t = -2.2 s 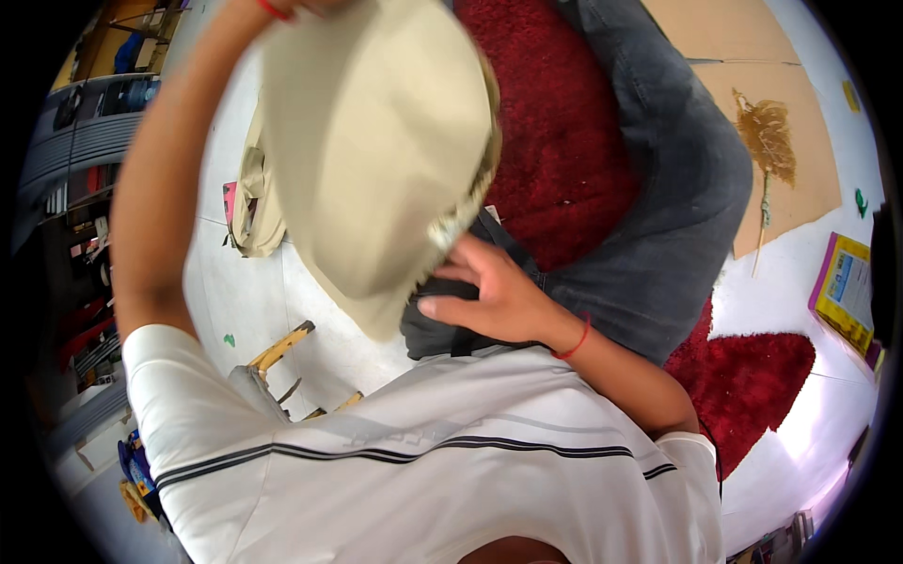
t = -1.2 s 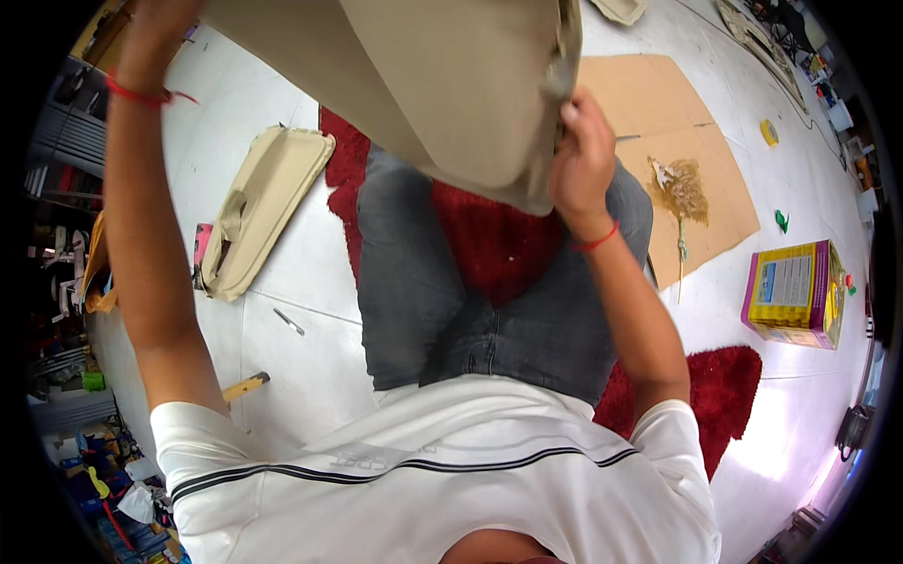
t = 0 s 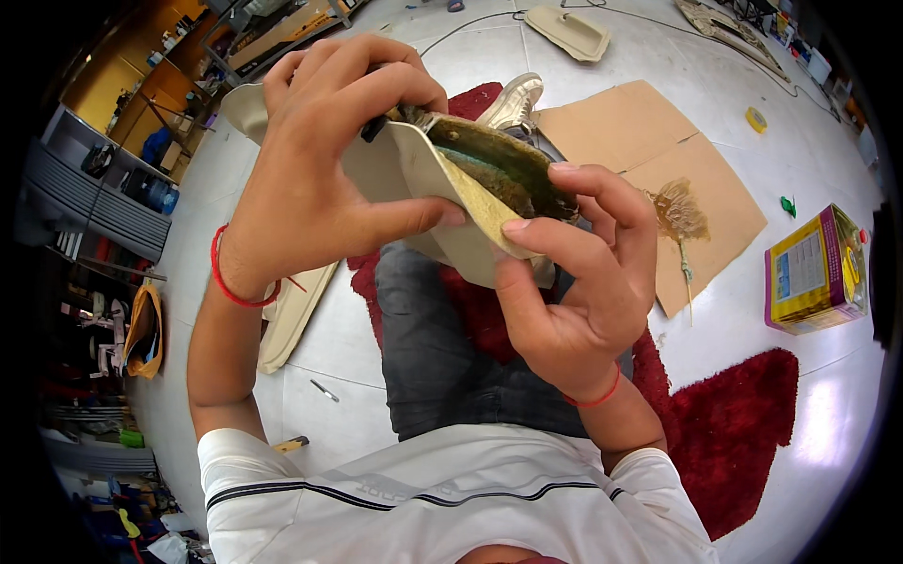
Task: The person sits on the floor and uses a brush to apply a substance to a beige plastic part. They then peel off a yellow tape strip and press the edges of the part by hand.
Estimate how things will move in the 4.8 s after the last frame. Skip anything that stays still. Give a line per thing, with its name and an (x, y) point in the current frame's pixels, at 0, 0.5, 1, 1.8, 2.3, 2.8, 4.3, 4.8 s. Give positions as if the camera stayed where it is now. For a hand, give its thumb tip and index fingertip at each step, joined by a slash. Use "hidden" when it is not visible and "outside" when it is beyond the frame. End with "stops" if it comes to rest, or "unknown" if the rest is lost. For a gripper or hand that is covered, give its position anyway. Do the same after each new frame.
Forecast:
beige leather-covered trim panel: (430, 180) (424, 182) (415, 179) (405, 187) (434, 185) (442, 186) (397, 189) (505, 232)
left hand: (419, 200)/(427, 111) (434, 204)/(414, 113) (428, 196)/(406, 112) (413, 212)/(386, 119) (442, 204)/(426, 112) (459, 177)/(432, 113) (381, 203)/(384, 89) (507, 233)/(526, 143)
right hand: (516, 247)/(518, 230) (503, 213)/(522, 170) (491, 192)/(511, 166) (482, 208)/(484, 174) (519, 203)/(533, 178) (526, 185)/(535, 175) (506, 191)/(519, 175) (596, 204)/(618, 172)

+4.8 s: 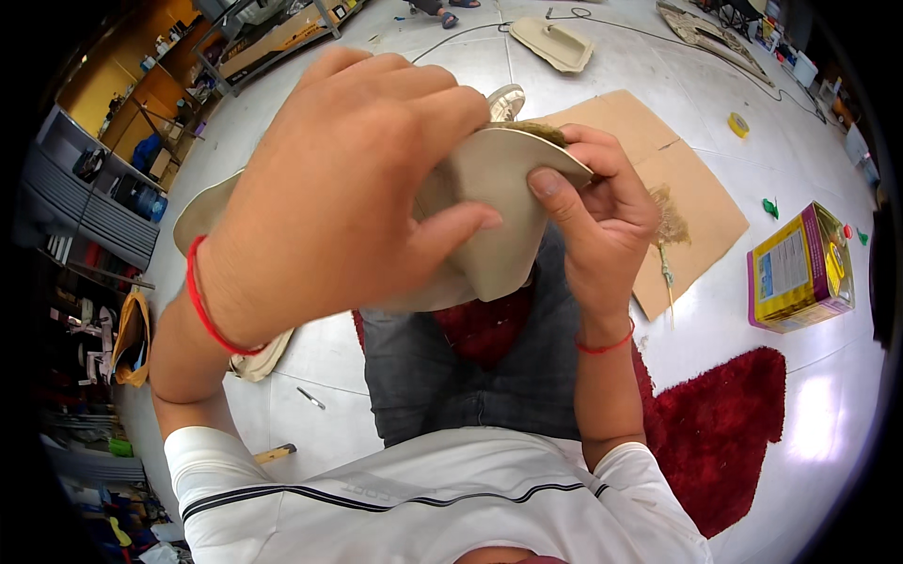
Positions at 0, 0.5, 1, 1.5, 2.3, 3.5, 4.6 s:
beige leather-covered trim panel: (451, 209) (407, 188) (316, 242) (286, 255) (313, 265) (307, 273) (294, 267)
left hand: (452, 209)/(462, 131) (380, 202)/(446, 91) (321, 189)/(326, 123) (283, 190)/(265, 177) (312, 226)/(272, 216) (304, 192)/(313, 151) (308, 177)/(317, 142)
right hand: (535, 184)/(555, 155) (508, 153)/(512, 130) (381, 186)/(403, 144) (364, 202)/(361, 162) (616, 84)/(634, 93) (384, 189)/(380, 178) (379, 161)/(365, 148)

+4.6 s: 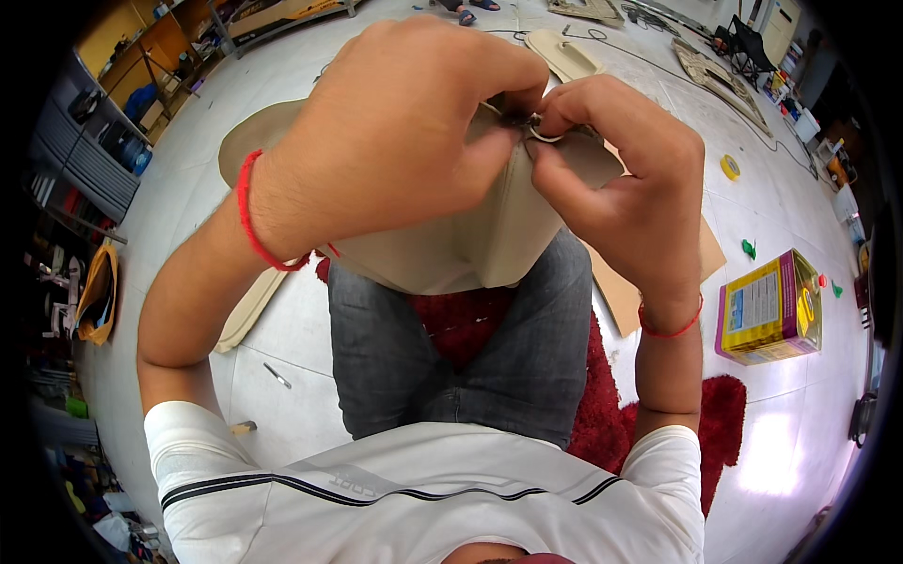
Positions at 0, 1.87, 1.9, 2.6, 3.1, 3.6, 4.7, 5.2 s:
beige leather-covered trim panel: (444, 219) (447, 215) (444, 215) (395, 217) (376, 216) (450, 166) (417, 178) (407, 160)
left hand: (504, 132)/(532, 105) (499, 124)/(535, 102) (498, 125)/(535, 104) (450, 117)/(492, 120) (469, 92)/(479, 96) (530, 67)/(550, 49) (538, 82)/(508, 80) (489, 71)/(481, 66)
right hand: (565, 143)/(567, 129) (560, 140)/(567, 120) (558, 140)/(562, 117) (511, 151)/(526, 124) (529, 134)/(542, 121) (598, 97)/(597, 76) (561, 95)/(569, 81) (521, 77)/(518, 70)

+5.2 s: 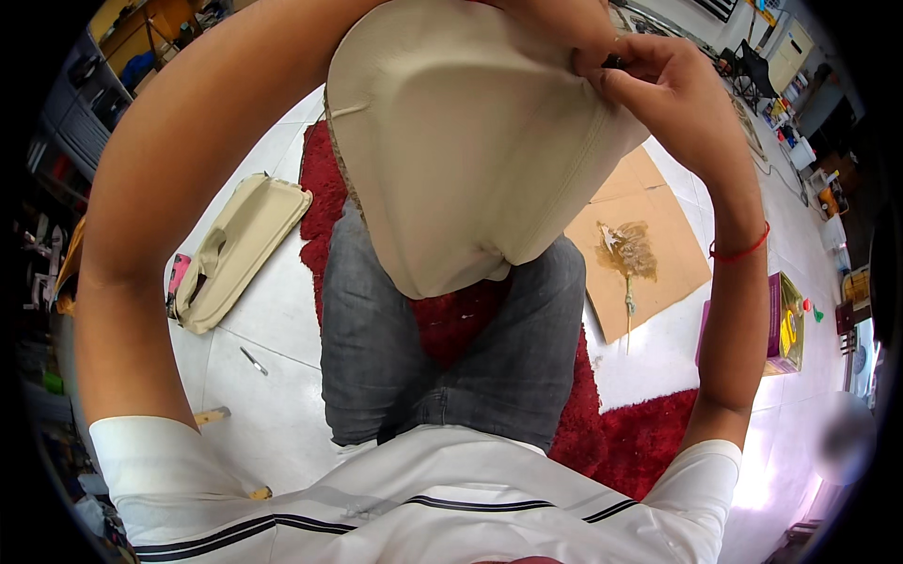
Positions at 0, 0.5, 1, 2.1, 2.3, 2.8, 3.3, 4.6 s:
beige leather-covered trim panel: (466, 141) (465, 139) (475, 149) (450, 149) (443, 154) (441, 159) (461, 154) (434, 147)
left hand: (589, 62)/(568, 54) (577, 71)/(570, 61) (612, 78)/(594, 77) (569, 82)/(556, 75) (560, 83)/(545, 67) (562, 92)/(550, 81) (582, 71)/(558, 64) (463, 75)/(455, 63)
right hand: (608, 76)/(600, 68) (598, 80)/(588, 71) (618, 85)/(616, 89) (574, 95)/(579, 92) (576, 88)/(575, 93) (571, 88)/(574, 95) (614, 85)/(612, 87) (566, 85)/(559, 55)

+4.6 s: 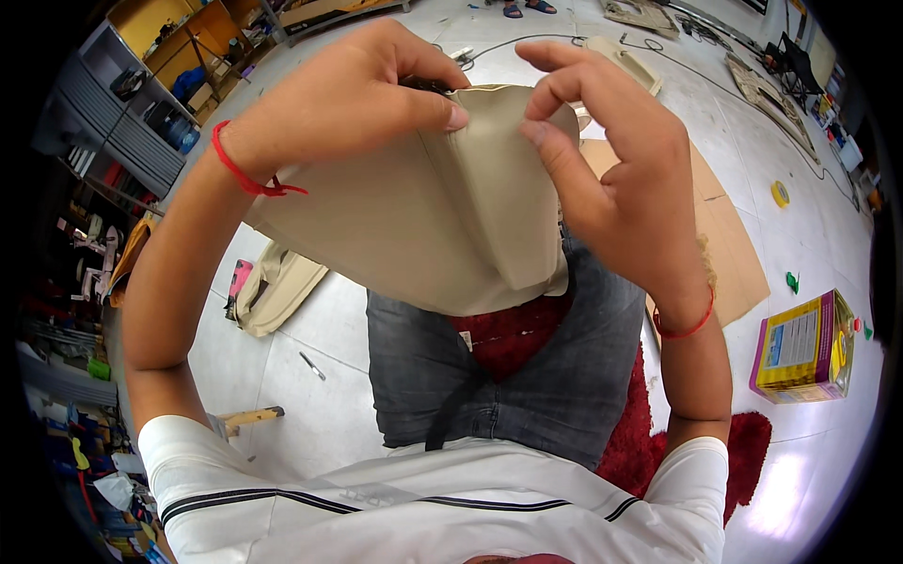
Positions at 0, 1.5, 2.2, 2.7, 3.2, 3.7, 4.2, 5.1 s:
beige leather-covered trim panel: (430, 197) (392, 223) (439, 221) (445, 218) (484, 194) (504, 192) (499, 189) (515, 182)
left hand: (456, 124)/(453, 108) (432, 140)/(428, 112) (489, 149)/(458, 123) (486, 149)/(461, 119) (535, 147)/(497, 110) (547, 169)/(524, 99) (514, 145)/(495, 86) (565, 155)/(503, 94)
right hand: (548, 126)/(534, 97) (458, 129)/(464, 104) (531, 146)/(527, 111) (547, 153)/(536, 103) (555, 123)/(554, 107) (573, 144)/(584, 127) (571, 168)/(582, 139) (584, 150)/(583, 145)

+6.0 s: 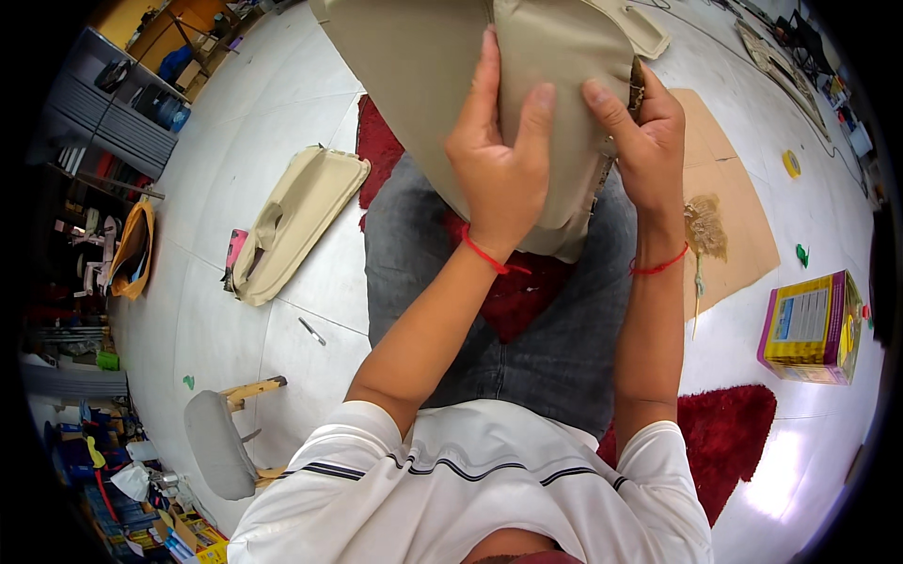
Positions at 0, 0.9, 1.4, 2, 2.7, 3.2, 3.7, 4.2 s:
beige leather-covered trim panel: (487, 99) (526, 99) (547, 103) (523, 119) (558, 120) (571, 127) (564, 127) (562, 122)
left hand: (543, 84)/(490, 34) (588, 19)/(561, 14) (620, 47)/(591, 34) (592, 85)/(562, 36) (633, 85)/(595, 42) (651, 99)/(612, 49) (634, 98)/(599, 41) (622, 91)/(592, 50)
right hand: (587, 84)/(580, 51) (591, 36)/(583, 39) (636, 42)/(625, 39) (612, 58)/(608, 61) (635, 91)/(633, 84) (643, 114)/(645, 91) (635, 105)/(633, 91) (624, 70)/(632, 51)

